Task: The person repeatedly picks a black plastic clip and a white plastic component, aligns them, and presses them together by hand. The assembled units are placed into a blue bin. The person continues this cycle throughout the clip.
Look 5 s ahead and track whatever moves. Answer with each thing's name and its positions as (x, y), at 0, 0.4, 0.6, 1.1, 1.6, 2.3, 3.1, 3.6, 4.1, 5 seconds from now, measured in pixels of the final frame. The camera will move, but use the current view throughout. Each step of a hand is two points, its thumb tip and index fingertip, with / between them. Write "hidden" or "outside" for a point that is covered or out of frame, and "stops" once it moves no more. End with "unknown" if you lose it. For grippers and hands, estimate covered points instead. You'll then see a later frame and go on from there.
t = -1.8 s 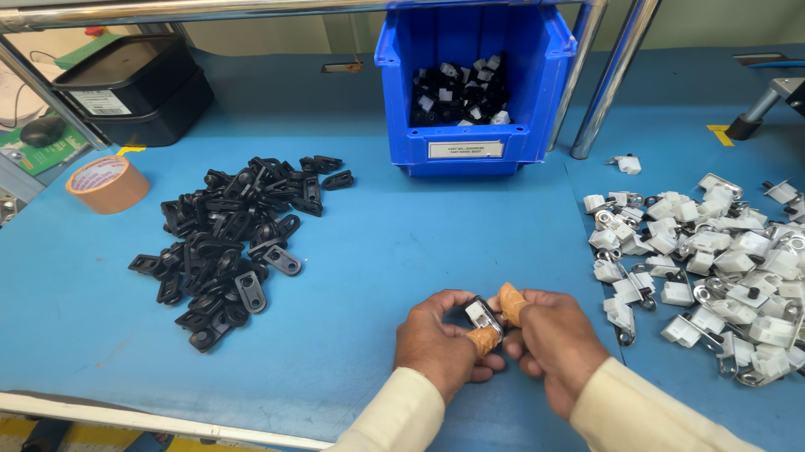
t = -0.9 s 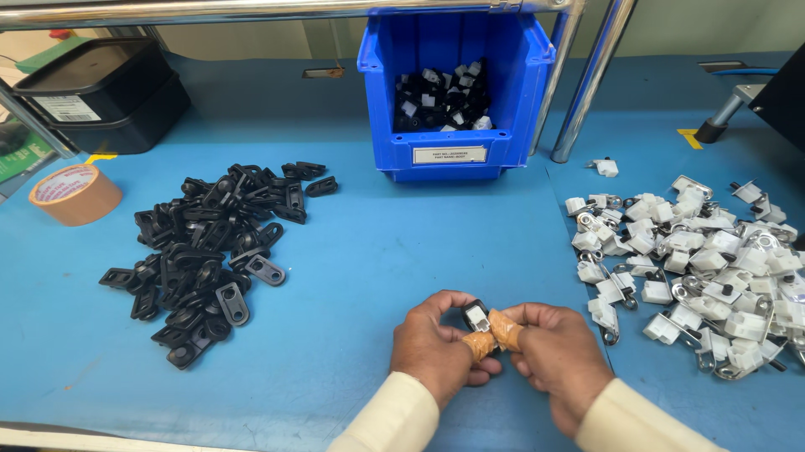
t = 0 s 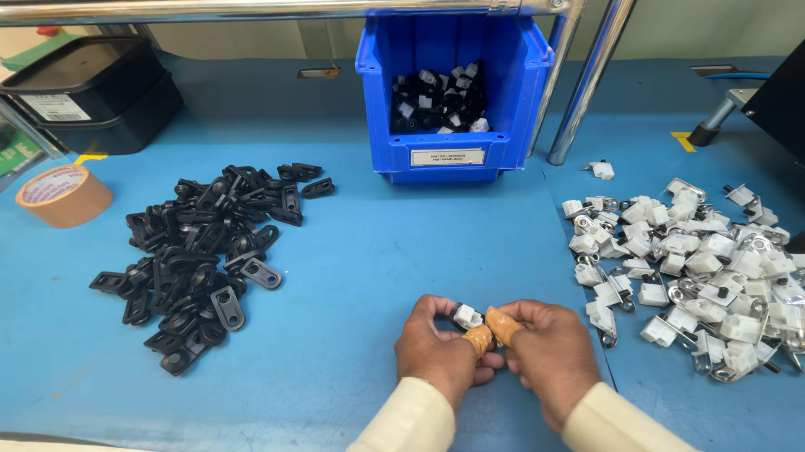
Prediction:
black clip with white and metal insert: (469, 319) (469, 320) (479, 326) (484, 301) (491, 300) (502, 310) (502, 308) (502, 308) (471, 71) hidden
left hand: (475, 336)/(461, 311) (484, 330)/(462, 315) (468, 337)/(467, 317) (471, 322)/(479, 312) (483, 330)/(487, 311) (504, 331)/(492, 320) (493, 327)/(492, 319) (498, 336)/(482, 300) (418, 324)/(412, 308) (273, 291)/(276, 266)
right hand: (502, 327)/(489, 318) (498, 322)/(486, 322) (505, 319)/(494, 319) (519, 289)/(512, 309) (519, 296)/(501, 307) (538, 291)/(518, 298) (544, 339)/(509, 297) (521, 315)/(512, 303) (505, 176)/(507, 148) (620, 345)/(627, 316)

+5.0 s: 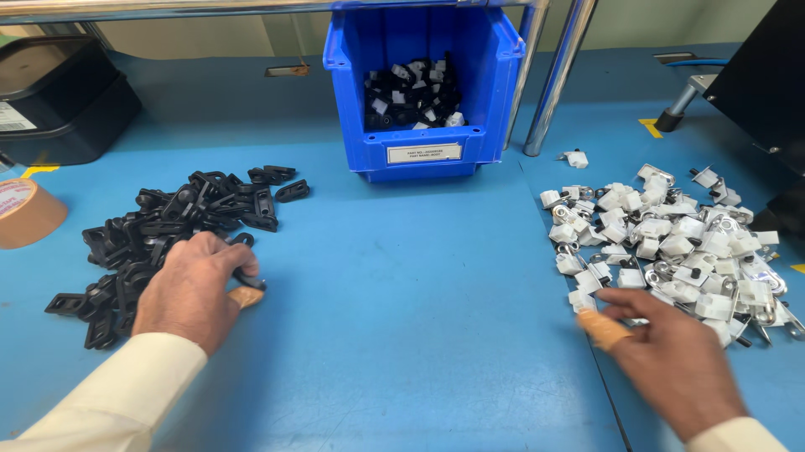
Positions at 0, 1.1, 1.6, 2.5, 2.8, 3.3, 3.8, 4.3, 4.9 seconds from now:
black plastic clip: (249, 280) (400, 304) (480, 323) hidden hidden (467, 310) (483, 321) (476, 324) (474, 317)
white plastic component with metal tab: (582, 303) (508, 301) (493, 293) (481, 314) (477, 306) (476, 296) stops
left hand: (252, 300)/(254, 274) (382, 311)/(382, 286) (455, 318)/(447, 304) (455, 305)/(458, 317) (453, 296)/(454, 310) (452, 324)/(453, 324) (460, 318)/(453, 333) (445, 306)/(450, 324) (454, 311)/(454, 322)
right hand: (602, 329)/(607, 301) (507, 317)/(509, 284) (499, 307)/(497, 282) (493, 329)/(481, 301) (482, 317)/(475, 291) (494, 310)/(470, 285) (475, 303)/(464, 287) (478, 307)/(465, 285) (481, 314)/(462, 279)

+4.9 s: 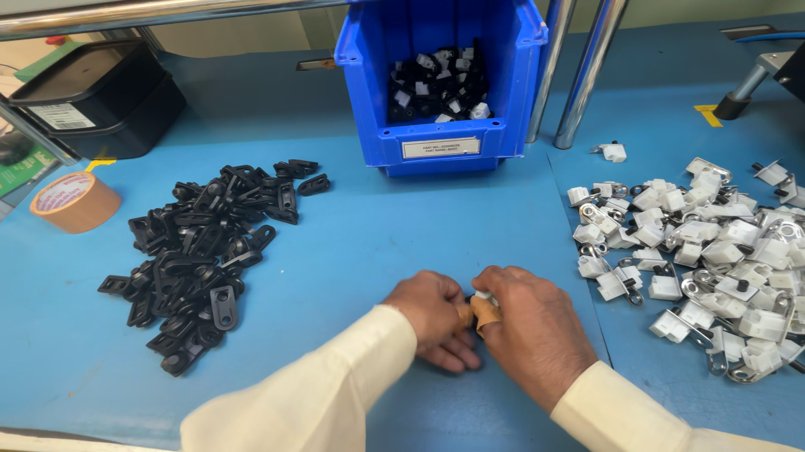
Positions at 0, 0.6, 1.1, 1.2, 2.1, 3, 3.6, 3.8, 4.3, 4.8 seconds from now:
black plastic clip: (484, 318) (483, 311) (477, 304) (479, 306) (491, 320) (493, 326) (491, 339) (488, 341) (487, 339) (490, 321)
white plastic component with metal tab: (483, 298) (485, 305) (484, 294) (484, 291) (486, 315) (493, 325) (491, 342) (490, 344) (487, 341) (485, 318)
left hand: (469, 310)/(468, 322) (488, 313)/(478, 322) (494, 327)/(486, 326) (478, 328)/(484, 323) (488, 340)/(474, 311) (493, 351)/(486, 313) (483, 369)/(496, 325) (478, 369)/(494, 327) (477, 367)/(489, 333) (474, 350)/(487, 314)
right hand: (495, 316)/(477, 279) (488, 298)/(490, 288) (484, 297)/(493, 282) (484, 304)/(483, 284) (522, 313)/(507, 315) (510, 320)/(509, 313) (511, 336)/(512, 316) (507, 336)/(515, 328) (520, 356)/(520, 327) (517, 351)/(508, 334)

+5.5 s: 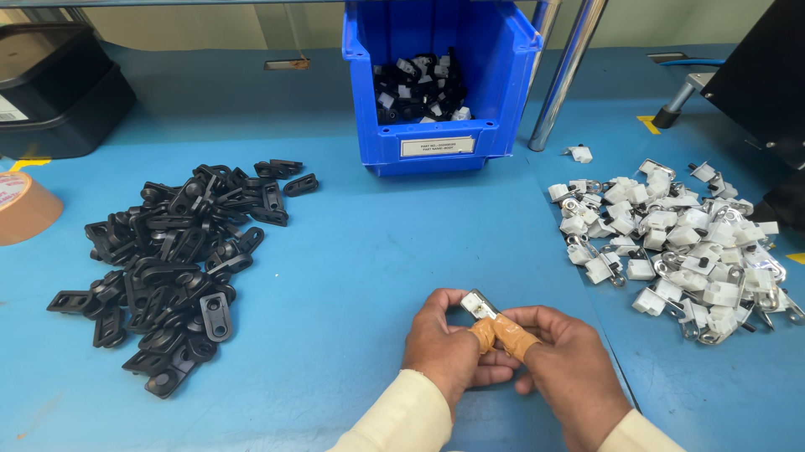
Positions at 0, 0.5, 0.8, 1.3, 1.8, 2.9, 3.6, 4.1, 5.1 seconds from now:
black plastic clip: (482, 309) (489, 323) (491, 302) (495, 301) (495, 309) (504, 312) (497, 312) (466, 262) hidden
white plastic component with metal tab: (477, 306) (488, 322) (492, 299) (499, 298) (495, 313) (505, 313) (499, 312) (473, 260) hidden
left hand: (468, 340)/(467, 300) (477, 319)/(485, 301) (470, 301)/(483, 305) (483, 322)/(486, 302) (492, 329)/(487, 312) (484, 322)/(486, 313) (506, 336)/(483, 283) (474, 345)/(455, 301) (235, 273)/(235, 257)
right hand: (508, 326)/(499, 326) (521, 324)/(504, 317) (522, 289)/(511, 308) (529, 307)/(511, 304) (525, 302)/(514, 307) (529, 345)/(511, 308) (524, 311)/(509, 303) (483, 247)/(467, 246) unknown

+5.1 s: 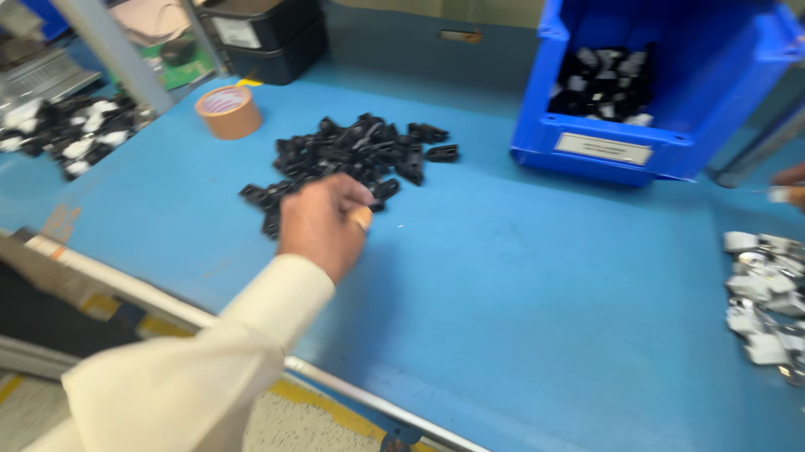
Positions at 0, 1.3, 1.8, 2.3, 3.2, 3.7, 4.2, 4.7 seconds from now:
black plastic clip: hidden (523, 276) (583, 326) (590, 321) (575, 320) (574, 327) (563, 321) (568, 319)
white plastic component with metal tab: hidden (605, 274) (599, 300) (591, 308) (585, 302) stops
left hand: (364, 213)/(368, 199) (508, 268)/(499, 261) (560, 310)/(550, 301) (555, 313)/(551, 322) (550, 313)/(549, 313) (545, 313)/(555, 317) (545, 307)/(562, 319) (566, 329)/(558, 307)

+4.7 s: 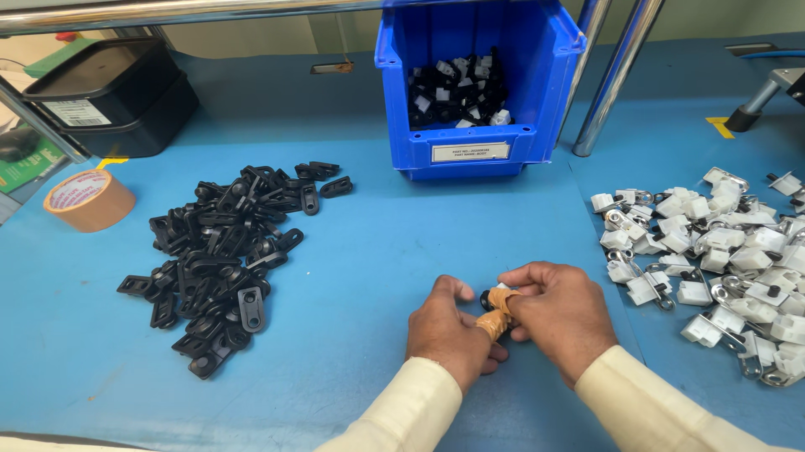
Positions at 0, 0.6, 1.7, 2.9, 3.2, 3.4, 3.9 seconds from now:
black plastic clip: (493, 310) (495, 309) (497, 316) (505, 325) (517, 325) (512, 308) (515, 308)
white plastic component with metal tab: (499, 293) (497, 307) (497, 315) (513, 330) (518, 325) (512, 307) (515, 306)
left hand: (493, 321)/(481, 303) (494, 325)/(485, 295) (500, 330)/(497, 302) (497, 333)/(503, 301) (494, 320)/(499, 309) (482, 310)/(493, 306) (498, 311)/(507, 313)
right hand: (510, 299)/(504, 285) (519, 298)/(515, 304) (534, 324)/(523, 303) (534, 332)/(525, 333) (556, 301)/(537, 315) (546, 316)/(533, 321) (543, 319)/(532, 319)

